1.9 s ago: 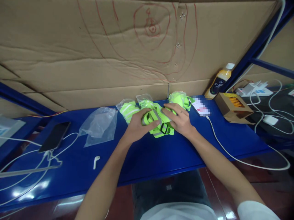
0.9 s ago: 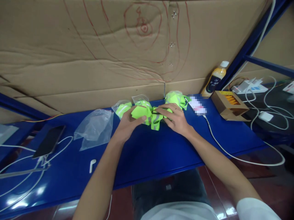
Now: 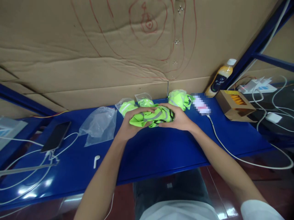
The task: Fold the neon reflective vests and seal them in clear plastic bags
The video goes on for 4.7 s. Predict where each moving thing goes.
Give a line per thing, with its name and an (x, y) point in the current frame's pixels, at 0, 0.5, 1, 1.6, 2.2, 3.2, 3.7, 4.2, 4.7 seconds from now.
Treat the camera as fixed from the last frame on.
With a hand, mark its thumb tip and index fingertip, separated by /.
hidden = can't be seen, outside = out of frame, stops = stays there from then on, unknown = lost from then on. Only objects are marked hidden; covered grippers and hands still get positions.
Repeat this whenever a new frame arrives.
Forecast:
neon reflective vest: (152, 116) (152, 115) (150, 117) (152, 126) (156, 118) (150, 120) (153, 121) (162, 112) (162, 112)
clear plastic zip bag: (98, 122) (98, 122) (98, 122) (98, 122) (98, 122) (98, 122) (98, 122) (98, 122) (101, 116)
left hand: (155, 123)/(153, 113) (160, 128)/(153, 102) (149, 113)/(144, 106) (158, 131)/(152, 121) (154, 112)/(149, 108) (152, 112)/(137, 106) (155, 117)/(145, 106) (124, 101)/(121, 99) (111, 106)/(91, 102)
right hand: (158, 126)/(158, 106) (159, 119)/(159, 109) (153, 126)/(155, 110) (157, 118)/(147, 125) (153, 118)/(157, 111) (158, 112)/(151, 111) (152, 119)/(152, 118) (161, 109)/(161, 107) (160, 110)/(160, 107)

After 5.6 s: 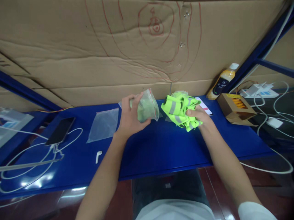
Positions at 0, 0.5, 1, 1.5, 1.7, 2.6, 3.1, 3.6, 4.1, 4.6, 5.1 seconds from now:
neon reflective vest: (181, 112) (177, 113) (177, 115) (175, 116) (175, 118) (171, 120) (169, 118) (170, 119) (167, 119) (170, 122) (167, 119)
clear plastic zip bag: (147, 106) (147, 111) (155, 118) (155, 119) (157, 120) (153, 118) (152, 116) (154, 119) (152, 119) (156, 123) (152, 120)
left hand: (152, 120)/(143, 95) (155, 121)/(148, 99) (160, 128)/(161, 104) (164, 129)/(162, 103) (159, 125)/(162, 103) (163, 122)/(155, 103) (159, 124)/(155, 106) (160, 124)/(159, 111) (162, 128)/(159, 104) (160, 125)/(164, 114) (159, 125)/(160, 110)
right hand: (182, 112)/(177, 106) (177, 114)/(173, 110) (177, 121)/(175, 114) (171, 121)/(171, 113) (172, 124)/(172, 118) (167, 127)/(165, 117) (165, 122)/(166, 116) (164, 122)/(167, 118) (160, 119)/(165, 117) (163, 124)/(168, 123) (162, 118)/(163, 109)

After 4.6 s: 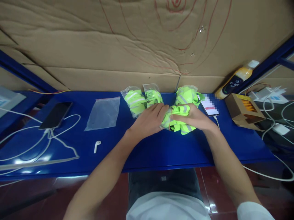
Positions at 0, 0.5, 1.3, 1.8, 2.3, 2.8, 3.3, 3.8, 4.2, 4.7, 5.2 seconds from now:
neon reflective vest: (178, 119) (175, 115) (171, 115) (174, 119) (173, 119) (172, 119) (171, 120) (171, 120) (170, 117) (169, 117) (168, 115)
clear plastic zip bag: (166, 119) (162, 115) (157, 113) (161, 117) (159, 116) (162, 119) (162, 122) (163, 122) (160, 119) (161, 118) (159, 117)
left hand: (165, 120)/(171, 109) (164, 120)/(167, 104) (160, 119)/(158, 104) (166, 122)/(164, 108) (163, 123)/(163, 106) (166, 123)/(168, 108) (167, 125)/(167, 110) (169, 127)/(168, 108) (167, 125)/(167, 108) (168, 122)/(166, 106) (162, 123)/(163, 108)
right hand: (171, 120)/(175, 119) (170, 113)/(171, 104) (170, 111)/(165, 100) (169, 117)/(167, 113) (171, 115)/(166, 109) (169, 115)/(163, 107) (165, 112)/(164, 110) (163, 113)/(163, 111) (169, 124)/(166, 112) (163, 125)/(166, 121) (168, 116)/(167, 111)

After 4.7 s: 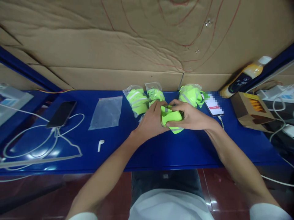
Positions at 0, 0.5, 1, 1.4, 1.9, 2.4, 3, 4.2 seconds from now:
neon reflective vest: (171, 118) (170, 116) (173, 115) (172, 116) (170, 119) (172, 119) (169, 113) (156, 107)
clear plastic zip bag: (163, 119) (161, 117) (163, 117) (165, 117) (167, 121) (167, 120) (164, 114) (154, 110)
left hand: (170, 122)/(168, 106) (164, 124)/(165, 108) (170, 119)/(168, 108) (171, 122)/(167, 107) (169, 122)/(170, 113) (170, 124)/(169, 111) (166, 118)/(163, 104) (164, 114)/(152, 92)
right hand: (165, 126)/(168, 122) (170, 117)/(169, 112) (168, 126)/(166, 116) (173, 110)/(169, 104) (170, 111)/(170, 115) (170, 104)/(169, 102) (169, 114)/(169, 105) (155, 112)/(152, 104)

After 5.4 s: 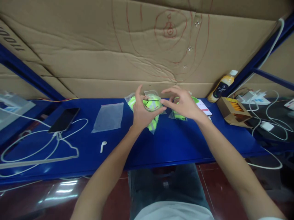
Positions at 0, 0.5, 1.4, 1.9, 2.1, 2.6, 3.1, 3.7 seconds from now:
neon reflective vest: (153, 110) (159, 107) (164, 112) (165, 113) (164, 114) (166, 115) (167, 115) (162, 118)
clear plastic zip bag: (153, 111) (158, 106) (164, 111) (165, 112) (164, 112) (166, 113) (167, 113) (162, 114)
left hand: (165, 109)/(143, 86) (164, 108)/(148, 86) (162, 104)/(165, 103) (159, 102)/(160, 105) (159, 101)/(162, 102) (161, 103)/(162, 103) stops
right hand: (158, 104)/(159, 98) (162, 107)/(159, 96) (170, 107)/(168, 107) (175, 102)/(178, 98) (171, 107)/(172, 102) (172, 104)/(172, 103) (171, 102)/(172, 104) (161, 113)/(160, 105)

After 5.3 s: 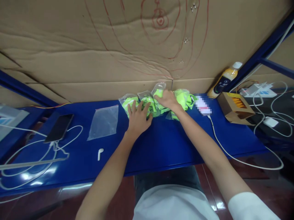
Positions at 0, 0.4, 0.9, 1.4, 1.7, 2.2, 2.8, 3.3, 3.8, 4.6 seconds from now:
neon reflective vest: hidden (164, 103) (158, 103) (153, 101) (154, 102) (154, 102) (154, 102) hidden hidden hidden
clear plastic zip bag: hidden (164, 102) (158, 102) (153, 100) (154, 100) (154, 100) (154, 100) hidden hidden hidden
neon reflective vest: (190, 100) (190, 100) (190, 100) (182, 101) (183, 100) (182, 101) (183, 102) (143, 116) (160, 115) (167, 117)
bagged neon vest: (129, 105) (128, 105) (126, 109) (122, 109) stops
bagged neon vest: (147, 103) (148, 104) (142, 104) (137, 105) (137, 105) (137, 105) (137, 105) (137, 105) (137, 105) hidden
bagged neon vest: (180, 102) (179, 106) (170, 107) (168, 106) (168, 106) (168, 106) (168, 106) (168, 106) hidden hidden
left hand: (151, 114)/(151, 103) (153, 113)/(151, 101) (159, 116)/(158, 105) (161, 118)/(161, 105) (160, 117)/(161, 106) (156, 114)/(157, 105) (158, 109)/(155, 98) (150, 105)/(145, 102) (160, 114)/(154, 102) (162, 95)/(159, 88)

